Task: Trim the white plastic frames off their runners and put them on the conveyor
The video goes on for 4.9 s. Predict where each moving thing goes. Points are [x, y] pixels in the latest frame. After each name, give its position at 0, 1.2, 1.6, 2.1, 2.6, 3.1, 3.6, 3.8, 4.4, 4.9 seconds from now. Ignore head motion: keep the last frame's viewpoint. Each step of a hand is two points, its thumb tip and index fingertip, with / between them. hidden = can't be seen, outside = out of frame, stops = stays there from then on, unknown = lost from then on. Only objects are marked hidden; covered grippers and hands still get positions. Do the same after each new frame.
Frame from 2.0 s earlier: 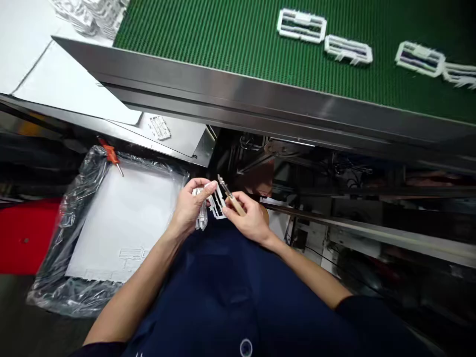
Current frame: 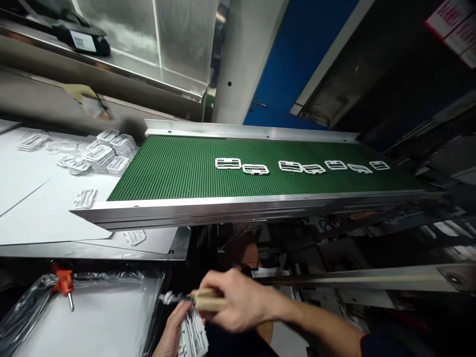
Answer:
tan-handled side cutters: hidden [220, 261] [221, 263] [220, 272] [219, 279] [226, 320] [231, 318] [231, 317] [233, 316] [218, 307]
stack of white plastic frames: [193, 334] [164, 349] [164, 352] [160, 351] [160, 330] [178, 347] [180, 340] [182, 337] [189, 339] [185, 353]
white plastic frame: [228, 164] [207, 299] [205, 303] [203, 312] [203, 318] [203, 351] [205, 355] [207, 355] outside [205, 348]
left hand: [197, 300]/[195, 296] [189, 304]/[186, 308] [188, 306]/[182, 322] [182, 313]/[176, 334] [183, 313]/[180, 325] [199, 324]/[199, 334] [201, 320]/[201, 332] [203, 322]/[202, 333] [209, 321]/[208, 334] [207, 309]/[205, 317]

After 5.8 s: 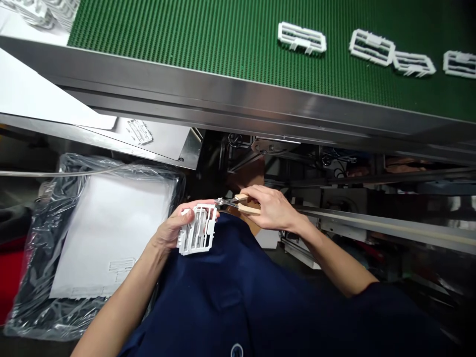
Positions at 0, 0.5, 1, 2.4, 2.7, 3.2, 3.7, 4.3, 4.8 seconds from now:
tan-handled side cutters: [238, 203] [236, 198] [237, 210] [218, 180] [186, 137] [177, 143] stops
stack of white plastic frames: [195, 231] [193, 234] [194, 238] [186, 229] [164, 237] [155, 242] [160, 250] [179, 243] [185, 242]
white plastic frame: [203, 227] [201, 230] [202, 235] [199, 219] [168, 225] [157, 230] [166, 240] [188, 235] [194, 234]
left hand: [194, 213]/[214, 204] [194, 215]/[214, 204] [195, 220]/[214, 211] [204, 215]/[199, 195] [145, 213]/[165, 200] [130, 223]/[153, 206] [163, 231]/[164, 215] [198, 238]/[193, 223] [203, 237]/[199, 221]
right hand: [242, 211]/[241, 201] [241, 205]/[243, 196] [242, 215]/[245, 209] [211, 186]/[220, 184] [180, 148]/[190, 141] [169, 130]/[183, 128] unknown

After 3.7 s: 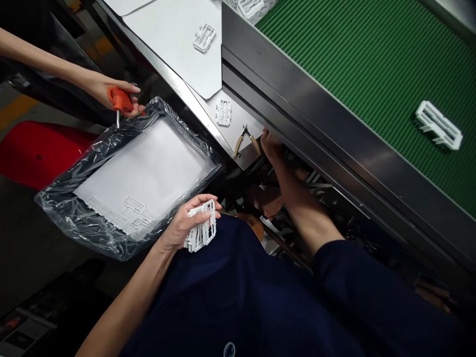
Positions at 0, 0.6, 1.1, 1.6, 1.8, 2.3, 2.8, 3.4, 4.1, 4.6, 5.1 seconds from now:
stack of white plastic frames: [199, 227] [217, 231] [222, 235] [222, 233] [217, 226] [218, 212] [221, 214] [202, 208] [206, 201] [202, 191] [197, 132]
white plastic frame: [207, 221] [227, 230] [233, 233] [231, 231] [225, 225] [231, 209] [232, 212] [237, 202] [222, 194] hidden hidden
slim metal utility knife: hidden [240, 238] [244, 241] [247, 237] [256, 227] [264, 207] [264, 198] [266, 203] [249, 198] hidden hidden
left hand: [211, 213]/[215, 198] [234, 239]/[236, 222] [237, 240]/[244, 225] [236, 237]/[242, 221] [232, 225]/[235, 210] [241, 220]/[238, 196] [241, 223]/[238, 199] [216, 176]/[224, 183] [210, 168]/[223, 176] [205, 172]/[209, 165] [199, 114]/[202, 107]

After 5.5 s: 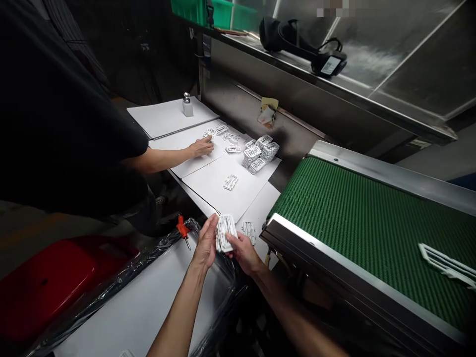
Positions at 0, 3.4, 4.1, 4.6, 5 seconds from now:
white plastic frame: [448, 266] hidden hidden outside hidden

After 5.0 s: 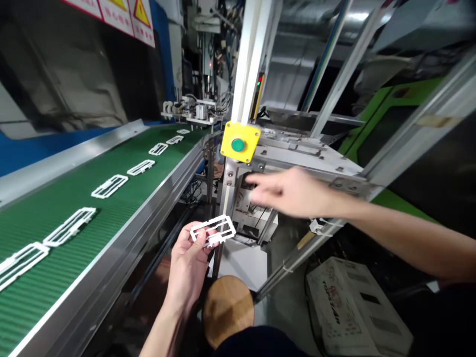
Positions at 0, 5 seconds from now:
right hand: [256, 196]/[251, 200] [229, 193]/[223, 161]

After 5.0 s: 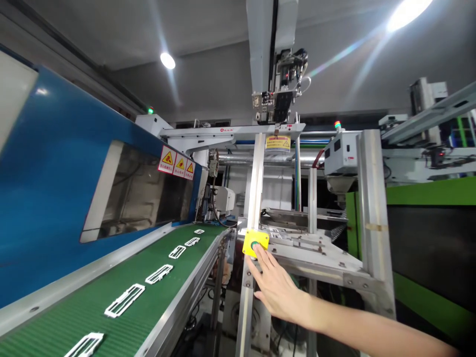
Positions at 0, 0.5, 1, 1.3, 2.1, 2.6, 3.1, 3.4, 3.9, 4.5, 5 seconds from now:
right hand: [252, 293]/[246, 258] [243, 341]/[230, 311] unknown

